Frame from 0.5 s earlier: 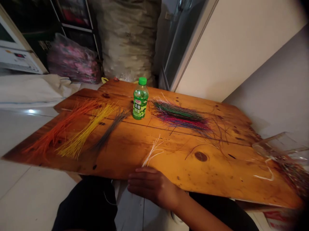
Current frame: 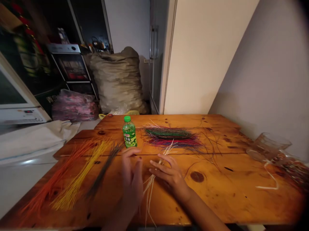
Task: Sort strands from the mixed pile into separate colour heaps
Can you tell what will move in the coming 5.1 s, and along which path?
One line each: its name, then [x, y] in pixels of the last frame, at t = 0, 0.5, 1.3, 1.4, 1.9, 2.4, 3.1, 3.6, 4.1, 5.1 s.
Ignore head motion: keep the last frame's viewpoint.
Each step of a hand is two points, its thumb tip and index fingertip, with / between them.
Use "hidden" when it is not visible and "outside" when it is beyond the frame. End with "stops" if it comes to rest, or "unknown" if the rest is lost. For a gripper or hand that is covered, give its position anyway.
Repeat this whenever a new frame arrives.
bundle of white strands: [155, 170] [155, 167] [161, 161] [165, 157] [173, 152] [170, 154] [168, 157] [165, 160] [156, 171] [144, 161]
left hand: [141, 159]/[141, 153] [156, 170]/[156, 176] [155, 167]/[155, 176] [154, 166]/[153, 177] [141, 162]/[149, 165] [140, 166]/[150, 162] [140, 165]/[148, 163] [142, 166]/[147, 165] [154, 167]/[162, 167] [146, 163]/[148, 162]
right hand: [158, 173]/[150, 171] [158, 167]/[150, 162] [168, 153]/[165, 154] [173, 151]/[171, 151] [172, 152]/[171, 150] [166, 157]/[164, 156] [161, 163]/[159, 161] [157, 168]/[155, 167] [154, 178]/[151, 180] [159, 165]/[157, 164]

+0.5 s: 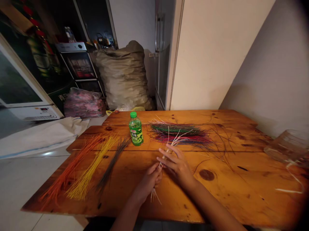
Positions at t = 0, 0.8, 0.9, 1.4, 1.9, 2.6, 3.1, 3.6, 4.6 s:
bundle of white strands: [162, 163] [168, 156] [172, 153] [181, 148] [178, 151] [176, 153] [172, 156] [162, 167] [150, 157]
left hand: [163, 165]/[163, 172] [162, 163]/[162, 172] [160, 162]/[160, 172] [147, 158]/[156, 160] [146, 161]/[156, 158] [146, 161]/[154, 158] [148, 161]/[154, 161] [161, 163]/[169, 163] [152, 158]/[155, 157]
right hand: [164, 163]/[157, 158] [176, 149]/[172, 150] [180, 147]/[178, 147] [179, 148]/[178, 146] [173, 153]/[171, 152] [168, 159]/[166, 157] [164, 164]/[162, 163] [161, 174]/[158, 176] [166, 161]/[164, 160]

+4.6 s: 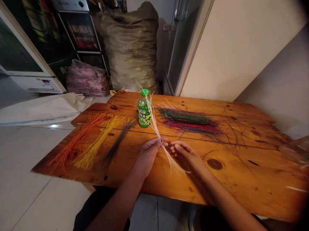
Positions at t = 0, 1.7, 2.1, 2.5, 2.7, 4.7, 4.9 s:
small wisp of white strands: hidden [182, 119] [182, 119] [182, 119] [182, 119] [188, 121] [186, 117]
right hand: [176, 146]/[172, 144] [184, 118]/[180, 111] [182, 117]/[179, 114] [183, 120]/[177, 116] [187, 112]/[184, 109] [187, 122]/[181, 116] [187, 116]/[183, 108]

